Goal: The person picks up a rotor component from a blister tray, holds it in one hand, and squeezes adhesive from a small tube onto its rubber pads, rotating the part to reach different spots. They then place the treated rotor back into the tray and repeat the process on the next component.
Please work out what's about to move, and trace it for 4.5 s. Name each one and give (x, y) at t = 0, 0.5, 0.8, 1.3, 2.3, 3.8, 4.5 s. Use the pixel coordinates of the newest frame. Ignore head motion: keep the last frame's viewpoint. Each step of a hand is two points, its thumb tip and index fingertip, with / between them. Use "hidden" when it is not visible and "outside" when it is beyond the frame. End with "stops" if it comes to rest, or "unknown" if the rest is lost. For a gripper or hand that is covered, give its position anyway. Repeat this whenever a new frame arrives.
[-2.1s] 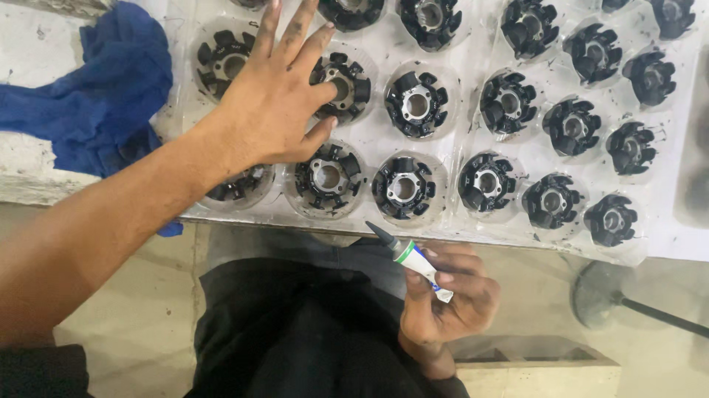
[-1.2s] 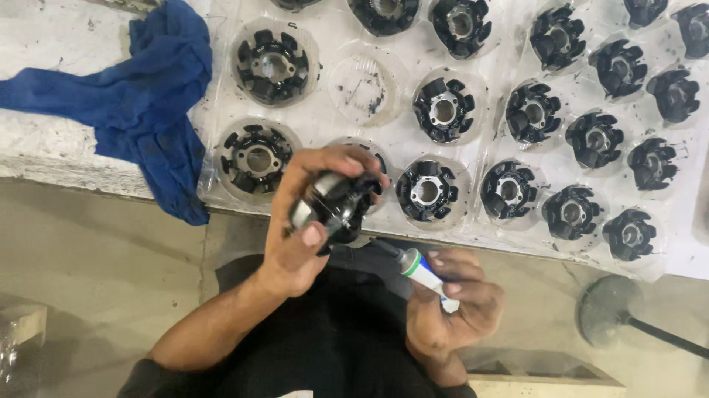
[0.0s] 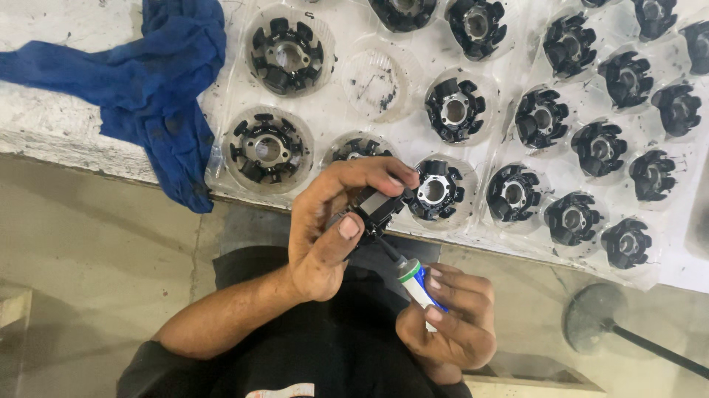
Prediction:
white adhesive tube with green band: (415, 281) (434, 274) (426, 271) (426, 272) (452, 282) (429, 245) (417, 285)
black rotor with metal hub: (371, 213) (365, 207) (370, 211) (369, 210) (395, 86) (376, 82) (376, 82)
black rotor with metal hub: (361, 157) (361, 157) (361, 157) (361, 157) (361, 157) (365, 208) (366, 231)
left hand: (353, 220)/(386, 193) (314, 184)/(367, 160) (326, 186)/(375, 168) (329, 180)/(377, 168) (387, 83)/(410, 60) (343, 231)/(373, 161) (364, 257)/(388, 215)
right hand: (424, 282)/(441, 307) (433, 279)/(464, 304) (431, 270)/(456, 298) (427, 272)/(452, 296) (454, 285)/(490, 309) (436, 257)/(457, 243) (422, 283)/(453, 307)

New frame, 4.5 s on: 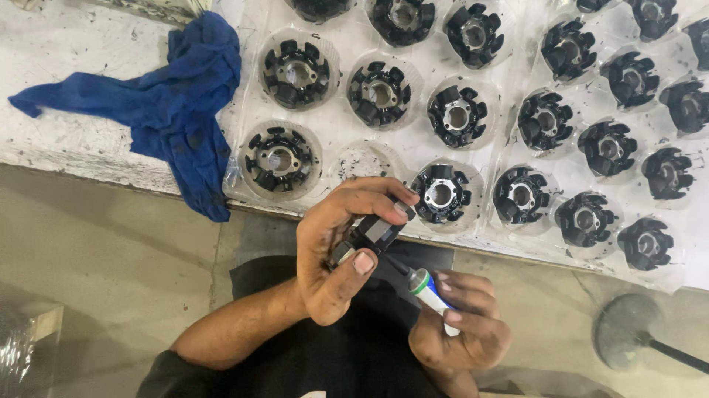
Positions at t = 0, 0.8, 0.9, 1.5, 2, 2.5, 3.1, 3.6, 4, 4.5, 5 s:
white adhesive tube with green band: (425, 289) (421, 289) (421, 290) (435, 286) (431, 285) (437, 280) (498, 286) (529, 290) (523, 265) (463, 273) (455, 305)
black rotor with metal hub: (370, 232) (370, 224) (370, 223) (364, 222) (368, 223) (362, 211) (384, 179) (373, 174) stops
black rotor with metal hub: (441, 193) (441, 193) (441, 193) (441, 193) (441, 193) (441, 193) (441, 193) (454, 201) (462, 266) (423, 224) (414, 241)
left hand: (367, 255)/(391, 216) (366, 238)/(391, 210) (363, 236)/(388, 208) (324, 206)/(364, 179) (331, 200)/(373, 183) (317, 175)/(367, 166) (377, 191)/(400, 161) (471, 245)/(451, 202) (462, 310)/(451, 257) (393, 247)/(419, 176) (410, 277)/(430, 219)
right hand: (431, 287)/(462, 309) (433, 292)/(448, 312) (434, 292)/(449, 313) (437, 282)/(465, 309) (431, 287)/(461, 306) (445, 284)/(473, 302) (498, 288)/(535, 313) (528, 297)/(559, 309) (532, 281)/(540, 254) (466, 285)/(487, 280) (463, 302)/(491, 329)

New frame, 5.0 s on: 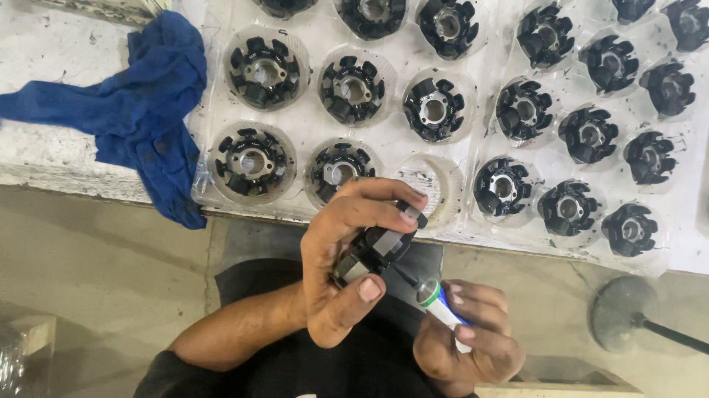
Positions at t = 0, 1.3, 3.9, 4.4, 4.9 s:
white adhesive tube with green band: (436, 302) (431, 300) (525, 303) (507, 287) (502, 282)
black rotor with metal hub: (377, 243) (377, 226) (422, 190) stops
left hand: (376, 281)/(398, 218) (330, 203)/(377, 183) (231, 112)/(234, 63) unknown
right hand: (444, 299)/(473, 325) (438, 301)/(459, 323) (528, 307)/(555, 324) (512, 293)/(537, 309) (506, 292)/(534, 304)

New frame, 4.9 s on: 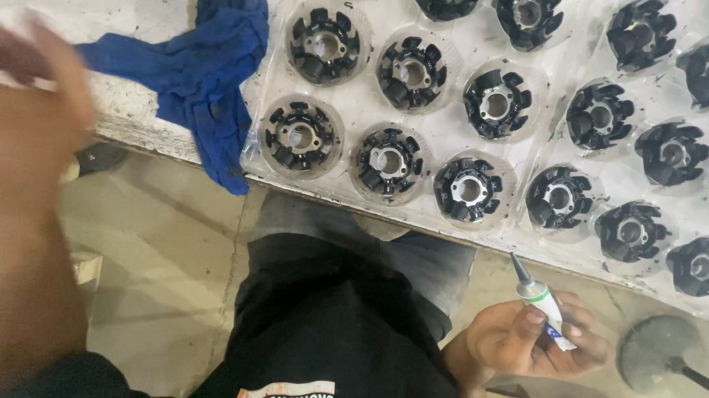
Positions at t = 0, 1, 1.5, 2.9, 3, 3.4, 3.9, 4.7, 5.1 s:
white adhesive tube with green band: (541, 300) (549, 323) (541, 316) (466, 305) (462, 307) (450, 306) (452, 308) (535, 334) (550, 337)
black rotor with metal hub: (468, 189) (468, 189) (467, 192) (397, 222) (403, 227) (409, 234) (408, 235) (459, 190) (472, 189)
right hand: (545, 311)/(574, 329) (550, 330)/(578, 350) (543, 324)/(571, 345) (459, 303)/(500, 328) (456, 310)/(492, 339) (442, 317)/(470, 338) (441, 320)/(467, 338) (535, 340)/(571, 370) (551, 344)/(586, 370)

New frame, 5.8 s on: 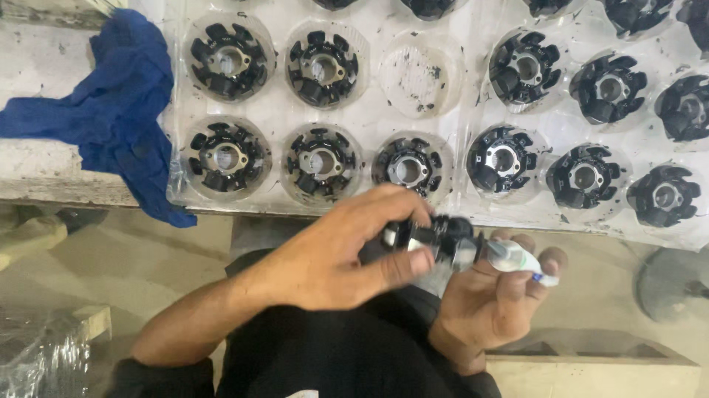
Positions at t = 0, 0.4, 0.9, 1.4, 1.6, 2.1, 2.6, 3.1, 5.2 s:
white adhesive tube with green band: (516, 260) (439, 273) (429, 282) (406, 293) (400, 292) (400, 293) (412, 293) (416, 286) (461, 267)
black rotor with metal hub: (434, 241) (359, 240) (310, 229) (326, 249) (331, 244) (325, 241) (313, 227) (334, 226) (414, 77)
left hand: (428, 275)/(417, 232) (336, 284)/(352, 179) (293, 246)/(336, 167) (309, 266)/(340, 224) (312, 261)/(344, 226) (302, 239)/(339, 213) (267, 210)/(315, 181) (287, 201)/(337, 176) unknown
right hand: (520, 277)/(543, 263) (443, 283)/(468, 275) (424, 286)/(462, 300) (414, 300)/(434, 319) (406, 301)/(421, 318) (409, 296)/(422, 317) (418, 288)/(449, 319) (415, 279)/(443, 308) (457, 277)/(496, 285)

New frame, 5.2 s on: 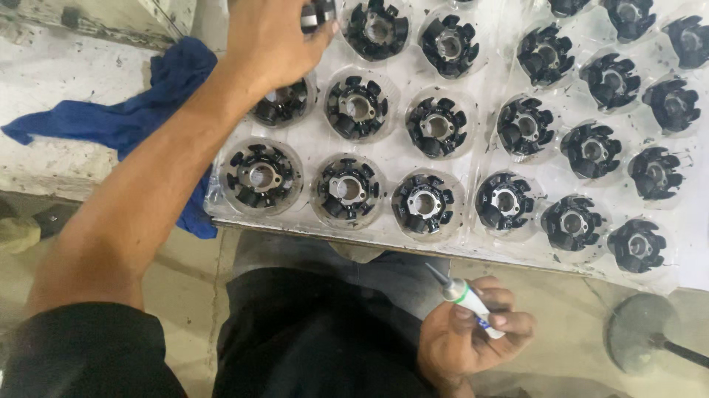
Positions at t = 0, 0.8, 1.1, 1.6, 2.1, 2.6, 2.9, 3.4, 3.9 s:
white adhesive tube with green band: (466, 297) (437, 239) (401, 250) (414, 299) (408, 312) (412, 315) (415, 319) (430, 317) (426, 307)
black rotor with metal hub: hidden (374, 245) (347, 219) (344, 246) (356, 255) (357, 261) (354, 261) (356, 249) (357, 248)
right hand: (464, 306)/(497, 316) (437, 258)/(464, 258) (406, 262)/(433, 255) (416, 300)/(449, 320) (415, 313)/(437, 339) (418, 312)/(439, 344) (418, 315)/(443, 345) (419, 352)/(465, 347) (425, 309)/(459, 331)

